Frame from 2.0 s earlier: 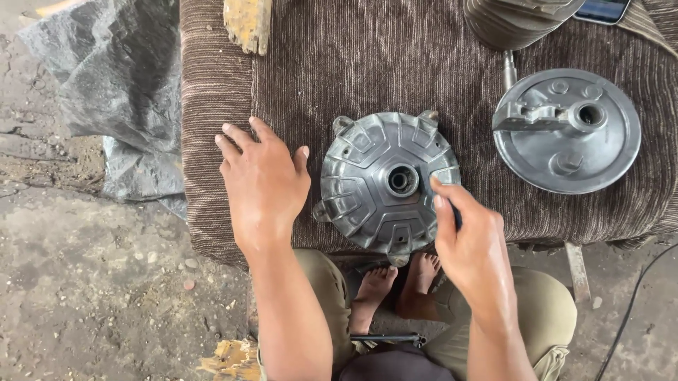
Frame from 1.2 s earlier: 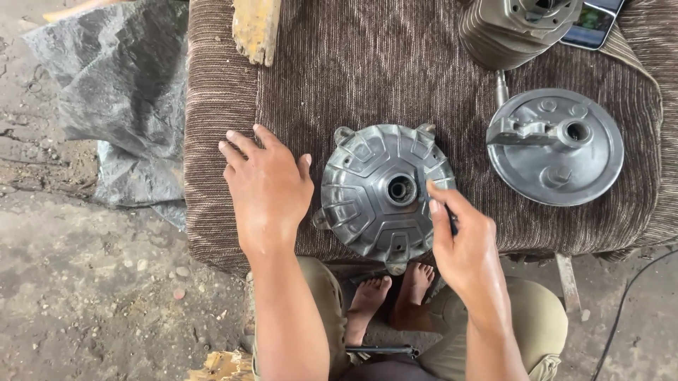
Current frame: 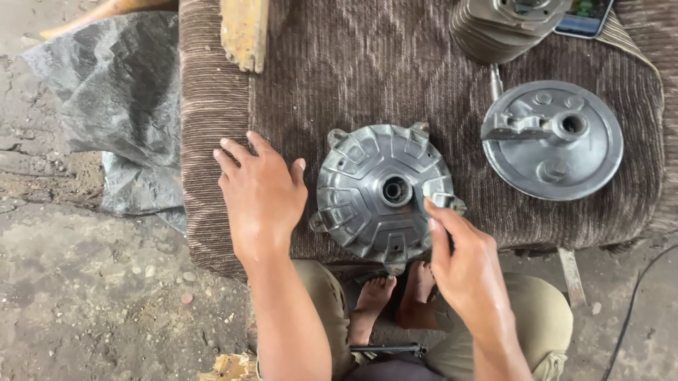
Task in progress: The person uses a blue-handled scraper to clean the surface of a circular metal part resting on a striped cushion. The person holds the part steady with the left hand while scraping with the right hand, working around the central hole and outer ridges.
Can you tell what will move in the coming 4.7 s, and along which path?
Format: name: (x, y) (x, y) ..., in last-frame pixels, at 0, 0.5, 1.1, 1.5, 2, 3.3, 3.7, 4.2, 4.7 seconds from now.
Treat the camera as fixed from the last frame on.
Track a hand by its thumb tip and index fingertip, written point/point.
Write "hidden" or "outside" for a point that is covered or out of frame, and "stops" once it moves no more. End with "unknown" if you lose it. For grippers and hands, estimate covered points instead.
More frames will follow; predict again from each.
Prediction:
blue-handled scraper: (447, 239) (449, 186) (442, 180) (473, 192) (477, 219) (480, 216) (475, 208) (480, 210) (475, 225)
left hand: (298, 162)/(245, 134) (300, 162)/(246, 133) (300, 163)/(250, 132) (299, 164)/(247, 131) (301, 164)/(250, 134) (317, 150)/(289, 120) (339, 156)/(320, 127) (344, 158)/(320, 131) (349, 161)/(316, 133)
right hand: (435, 226)/(427, 202) (427, 182)/(415, 168) (422, 179)/(411, 166) (447, 192)/(441, 191) (443, 219)/(439, 221) (449, 221)/(445, 220) (446, 209)/(444, 207) (447, 215)/(440, 216) (442, 230)/(438, 235)

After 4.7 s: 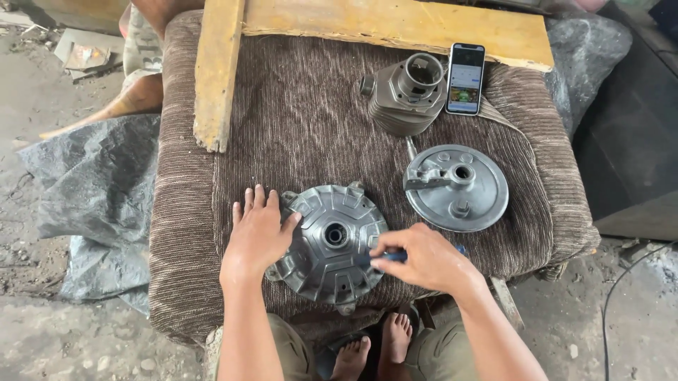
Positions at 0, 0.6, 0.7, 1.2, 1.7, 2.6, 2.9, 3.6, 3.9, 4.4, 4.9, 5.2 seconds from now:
blue-handled scraper: (405, 256) (404, 252) (406, 240) (403, 247) (405, 248) (406, 247) (408, 246) (406, 246) (412, 237) (394, 258) (387, 261) (405, 253)
right hand: (379, 264)/(377, 269) (379, 259)/(377, 264) (382, 240)/(380, 240) (379, 252)/(374, 254) (377, 254)/(375, 258) (381, 252)/(378, 256) (381, 250)/(379, 256) (375, 251)/(372, 254) (385, 241)/(384, 239) (364, 264)/(365, 260) (352, 268)/(353, 266) (374, 265)/(373, 265)

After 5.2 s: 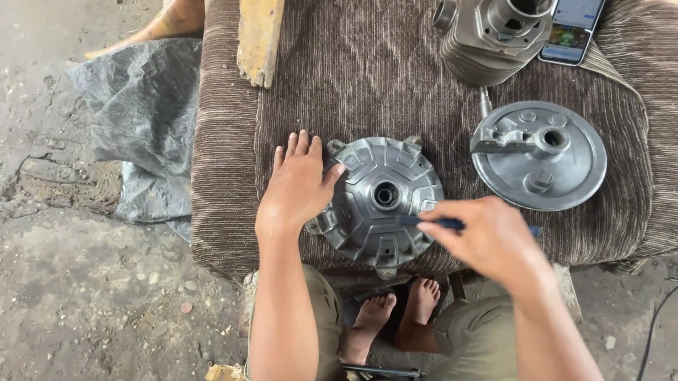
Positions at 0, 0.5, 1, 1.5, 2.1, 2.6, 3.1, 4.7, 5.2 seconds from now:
blue-handled scraper: (463, 225) (473, 210) (435, 189) (422, 177) (426, 163) (425, 165) (406, 161) (310, 203) (315, 205)
left hand: (342, 169)/(315, 142) (339, 165)/(315, 136) (340, 167)/(317, 142) (340, 166)/(315, 139) (335, 164)/(313, 139) (336, 152)/(328, 138) (374, 174)/(372, 167) (336, 184)/(319, 208) (340, 189)/(328, 210)
right hand: (425, 233)/(423, 233) (431, 213)/(431, 207) (403, 182)/(404, 181) (392, 172)/(389, 171) (399, 172)/(395, 174) (397, 176)/(393, 174) (399, 161)/(380, 147) unknown

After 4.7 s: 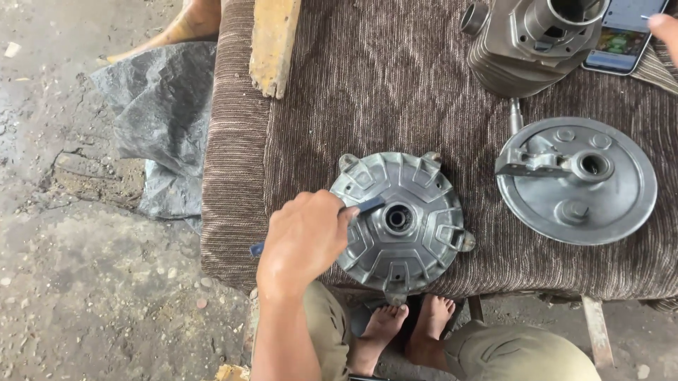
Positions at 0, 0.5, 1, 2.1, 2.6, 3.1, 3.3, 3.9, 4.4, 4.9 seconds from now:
blue-handled scraper: (321, 225) (326, 228) (326, 231) (326, 233) (325, 233) (325, 232) (329, 231) (333, 231) (321, 235) (322, 243)
left hand: (349, 208)/(331, 231) (353, 213)/(340, 233) (352, 216)/(338, 241) (353, 218)/(336, 243) (351, 218)/(336, 242) (353, 218)/(332, 244) (356, 215)/(339, 231) (361, 216)/(344, 232) (357, 221)/(335, 231) (359, 229)/(340, 234)

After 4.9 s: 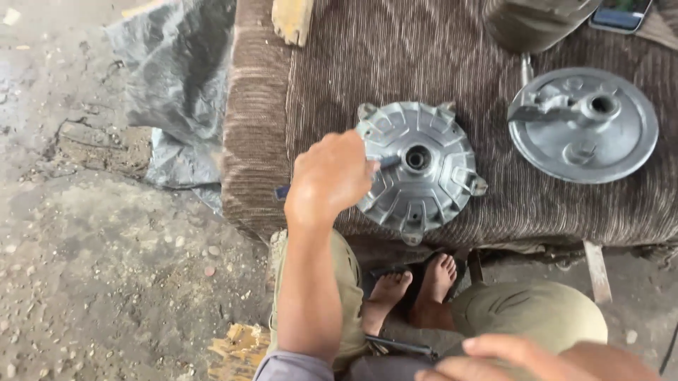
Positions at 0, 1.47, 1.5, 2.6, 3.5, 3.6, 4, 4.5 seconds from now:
blue-handled scraper: (340, 177) (496, 180) (500, 181) (471, 214) (474, 226) (496, 204) (502, 201) (508, 187)
left hand: (376, 162)/(357, 169) (381, 129)/(369, 115) (381, 129)/(370, 115) (385, 129)/(373, 122) (380, 131)/(370, 115) (381, 130)/(370, 119) (381, 130)/(371, 114) (380, 128)/(372, 112)

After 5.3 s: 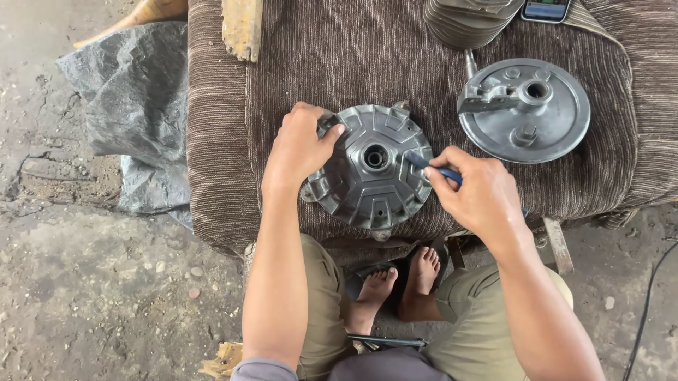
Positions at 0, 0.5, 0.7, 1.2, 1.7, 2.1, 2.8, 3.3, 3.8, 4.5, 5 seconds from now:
blue-handled scraper: (458, 181) (453, 171) (450, 172) (452, 152) (444, 146) (445, 134) (442, 140) (423, 128) (425, 131) (431, 142) (452, 174)
right hand: (433, 182)/(430, 180) (428, 176)/(424, 175) (423, 176)/(420, 174) (418, 141)/(416, 140) (418, 138)/(415, 136) (420, 129)/(417, 127) (415, 137)/(410, 135) (394, 130)/(392, 130) (395, 137)/(395, 133) (406, 140)/(403, 139) (426, 168)/(423, 170)

